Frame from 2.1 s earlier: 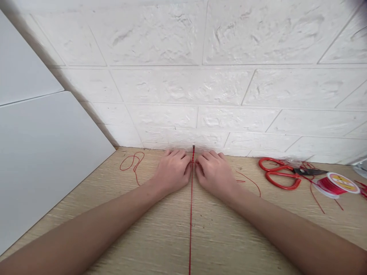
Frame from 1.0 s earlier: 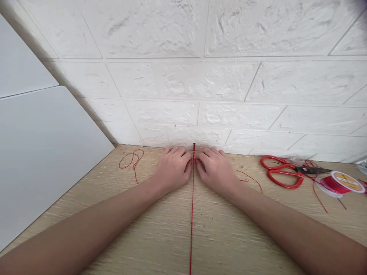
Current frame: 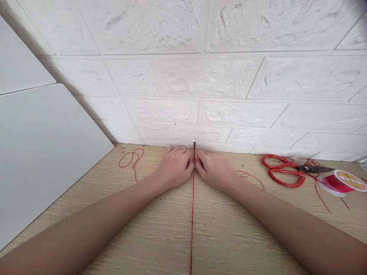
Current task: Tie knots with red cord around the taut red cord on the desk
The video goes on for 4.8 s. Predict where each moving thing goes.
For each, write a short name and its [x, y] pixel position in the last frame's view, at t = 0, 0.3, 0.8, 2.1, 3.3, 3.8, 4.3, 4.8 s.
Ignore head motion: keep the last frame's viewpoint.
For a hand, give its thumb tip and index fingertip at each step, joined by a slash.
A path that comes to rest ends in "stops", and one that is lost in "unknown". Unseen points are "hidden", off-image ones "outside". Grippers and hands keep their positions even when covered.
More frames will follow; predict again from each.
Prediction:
left hand: [192, 160]/[189, 165] [193, 161]/[189, 166] [192, 161]/[189, 166] [193, 167]/[186, 175] [187, 160]/[191, 161] [188, 161]/[190, 162] [191, 159]/[187, 165] [191, 161]/[187, 168]
right hand: [198, 160]/[200, 164] [199, 160]/[201, 164] [200, 161]/[201, 164] [197, 158]/[201, 165] [195, 170]/[199, 173] [196, 168]/[199, 171] [196, 169]/[199, 173] [198, 171]/[198, 176]

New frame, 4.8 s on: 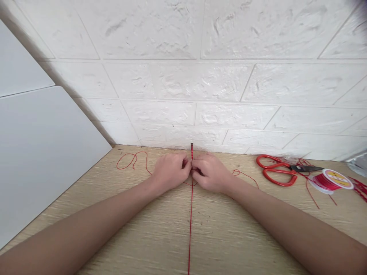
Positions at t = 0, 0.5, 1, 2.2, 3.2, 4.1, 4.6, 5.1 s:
left hand: [189, 162]/[184, 169] [187, 164]/[184, 169] [189, 165]/[188, 162] [189, 161]/[187, 167] stops
right hand: [195, 172]/[196, 176] [196, 174]/[197, 177] [196, 173]/[196, 173] [194, 171]/[195, 171] stops

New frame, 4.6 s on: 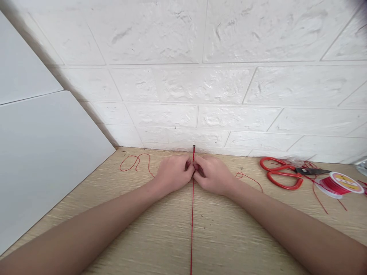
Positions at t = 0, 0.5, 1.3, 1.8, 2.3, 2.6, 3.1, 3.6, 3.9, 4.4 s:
left hand: [191, 165]/[189, 170] [191, 165]/[188, 170] [191, 165]/[188, 171] [191, 165]/[189, 171] [191, 165]/[189, 170] [191, 165]/[189, 170] [190, 164]/[188, 167] [188, 165]/[189, 165] [187, 166]/[188, 158] [187, 163]/[189, 162]

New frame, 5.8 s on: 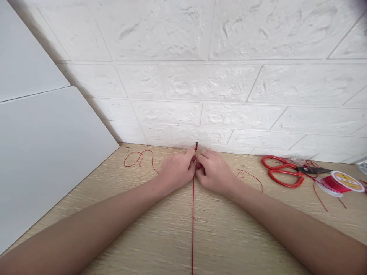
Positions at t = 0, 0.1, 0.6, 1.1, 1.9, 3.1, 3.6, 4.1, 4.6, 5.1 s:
loose red knotting cord: [196, 159] [195, 159] [196, 159] [196, 159] [198, 158] [214, 175] stops
left hand: [192, 161]/[193, 162] [192, 162]/[194, 162] [193, 162]/[193, 162] [193, 162]/[193, 162] [197, 164]/[193, 164] [194, 157]/[187, 166] stops
right hand: [201, 168]/[200, 170] [201, 168]/[199, 170] [200, 167]/[199, 170] [201, 165]/[198, 166] [201, 159]/[198, 161] unknown

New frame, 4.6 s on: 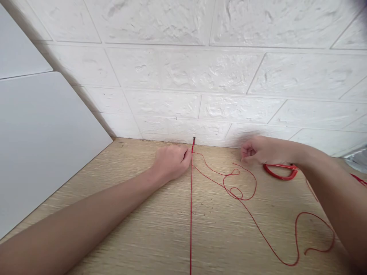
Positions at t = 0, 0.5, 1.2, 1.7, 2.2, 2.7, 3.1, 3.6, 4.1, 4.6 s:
loose red knotting cord: [211, 170] [212, 170] [212, 170] [211, 170] [212, 169] [210, 169] [208, 162] [199, 155] stops
left hand: [189, 150]/[184, 160] [191, 150]/[185, 160] [192, 151]/[185, 159] [192, 151]/[185, 160] [191, 151]/[185, 159] [192, 151]/[185, 159] [191, 151]/[185, 159] [188, 147]/[183, 158] [188, 150]/[184, 157] [186, 158]/[189, 156]
right hand: [247, 165]/[251, 166] [250, 168]/[255, 171] [243, 169]/[251, 165] [246, 168]/[247, 168] [246, 170]/[249, 171] [242, 155]/[245, 161] [229, 156]/[232, 158] [210, 188]/[210, 186] [205, 187]/[212, 189] [200, 179]/[207, 183]

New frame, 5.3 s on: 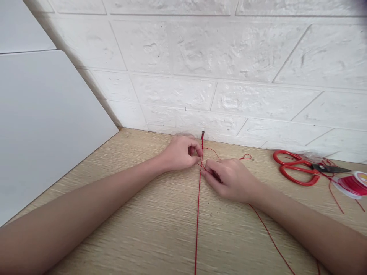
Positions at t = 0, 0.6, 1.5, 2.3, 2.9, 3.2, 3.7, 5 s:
loose red knotting cord: [206, 150] [207, 151] [202, 152] [197, 153] [195, 156] [194, 160] stops
left hand: [198, 158]/[201, 158] [202, 164]/[200, 163] [199, 138]/[195, 142] [193, 123]/[188, 127] [149, 66]/[142, 76] [172, 138]/[166, 135] [188, 159]/[185, 163] [178, 150]/[176, 152]

